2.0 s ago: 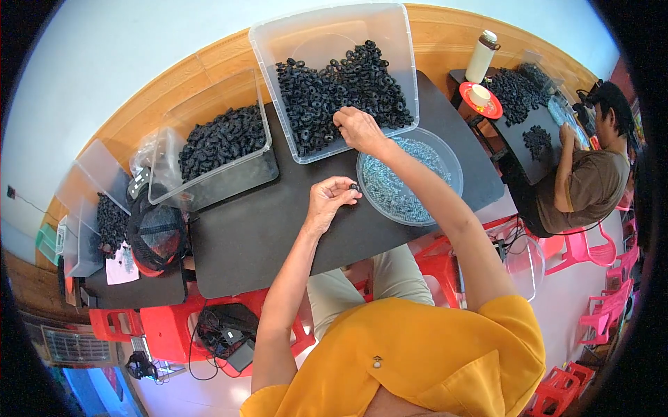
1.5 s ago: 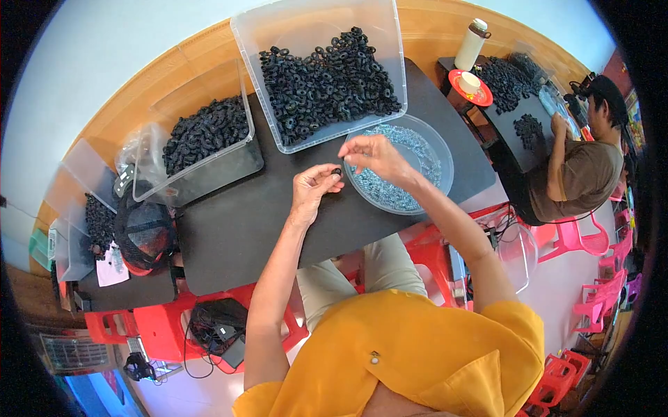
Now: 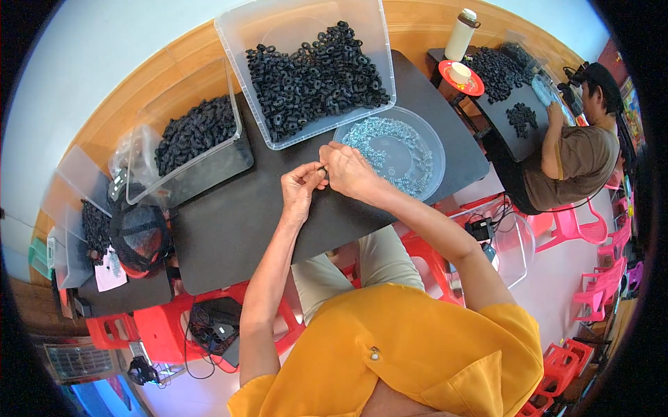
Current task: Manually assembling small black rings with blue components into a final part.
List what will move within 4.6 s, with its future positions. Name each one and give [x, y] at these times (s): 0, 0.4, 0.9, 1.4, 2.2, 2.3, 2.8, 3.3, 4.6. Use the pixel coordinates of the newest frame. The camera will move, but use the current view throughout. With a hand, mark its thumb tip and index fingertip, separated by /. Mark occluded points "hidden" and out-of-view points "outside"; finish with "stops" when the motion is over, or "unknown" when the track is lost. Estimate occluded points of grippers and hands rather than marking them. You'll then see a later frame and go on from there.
small black ring: hidden hidden hidden hidden hidden hidden hidden [309, 130] [319, 161]
left hand: [323, 170]/[323, 164] [323, 169]/[324, 166] [321, 168]/[323, 165] [309, 165]/[310, 162] [199, 117]/[195, 108] [244, 112]/[242, 104] [338, 112]/[329, 108] [323, 130]/[320, 126] [318, 164]/[317, 157]
right hand: [330, 165]/[330, 160] [329, 174]/[326, 165] [325, 174]/[321, 166] [315, 185]/[311, 168] [324, 225]/[322, 220] [325, 225]/[323, 221] [323, 231]/[319, 224] [325, 230]/[322, 224] [390, 152]/[390, 147]

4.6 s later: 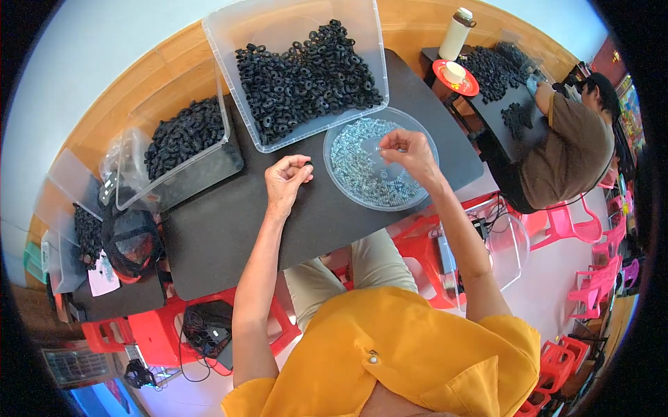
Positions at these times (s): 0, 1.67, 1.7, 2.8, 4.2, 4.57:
right hand: [382, 154]/[382, 149] [410, 149]/[410, 142] [406, 156]/[405, 150] [359, 153]/[360, 149] [318, 128]/[314, 123] [311, 126]/[308, 119]

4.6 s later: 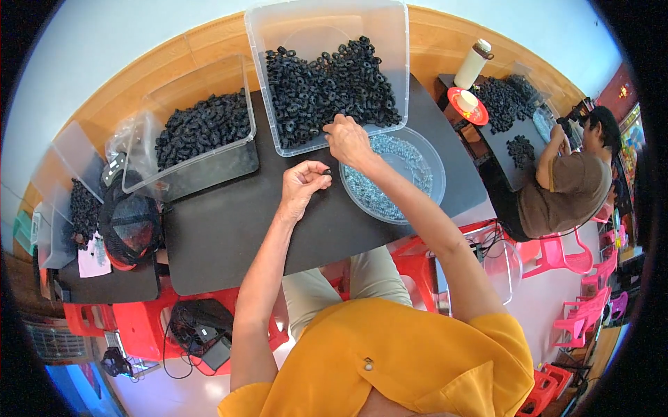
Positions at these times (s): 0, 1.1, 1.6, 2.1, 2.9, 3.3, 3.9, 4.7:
small black ring: [327, 172] [328, 170] [330, 172] [330, 173] [327, 174] [322, 176] [315, 169] [305, 159]
small black ring: hidden [333, 149] [335, 170] [334, 171] [330, 172] [324, 174] hidden hidden
left hand: [329, 177]/[327, 169] [329, 175]/[327, 167] [329, 176]/[328, 169] [329, 177]/[329, 172] [326, 174]/[327, 170] [322, 173]/[321, 168] [314, 174]/[315, 170] [303, 160]/[301, 155]
right hand: [330, 137]/[327, 130] [340, 148]/[336, 146] [338, 169]/[337, 168] [339, 170]/[339, 166] [334, 167]/[334, 167] [330, 171]/[329, 166] [322, 181]/[314, 170] [315, 216]/[314, 196]

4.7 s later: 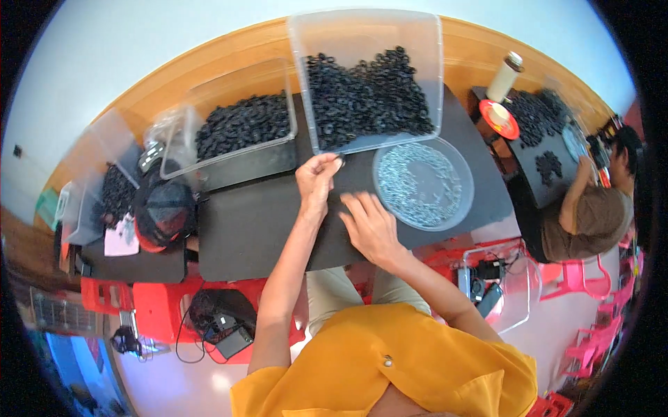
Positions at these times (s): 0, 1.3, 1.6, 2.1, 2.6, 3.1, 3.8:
small bluish metal spring: hidden hidden hidden hidden hidden [407, 175] [364, 171]
left hand: [338, 161]/[336, 157] [346, 131]/[346, 127] [359, 151]/[357, 147] [359, 179]/[359, 169] stops
right hand: [346, 215]/[346, 196] [346, 240]/[345, 236] [347, 240]/[347, 236] [436, 191]/[437, 186] [437, 190]/[437, 183] [410, 178]/[408, 174] [370, 169]/[368, 166]

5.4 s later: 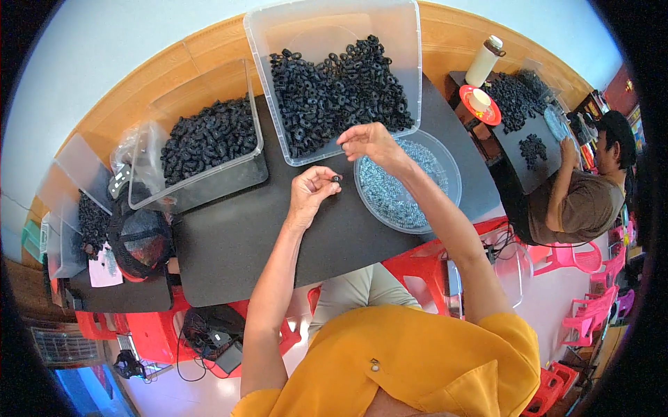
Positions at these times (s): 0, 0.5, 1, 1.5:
small black ring: [341, 144] [346, 175] stops
right hand: [345, 148]/[340, 143] [350, 173]/[343, 170] [348, 176]/[344, 174] [350, 178]/[349, 175]

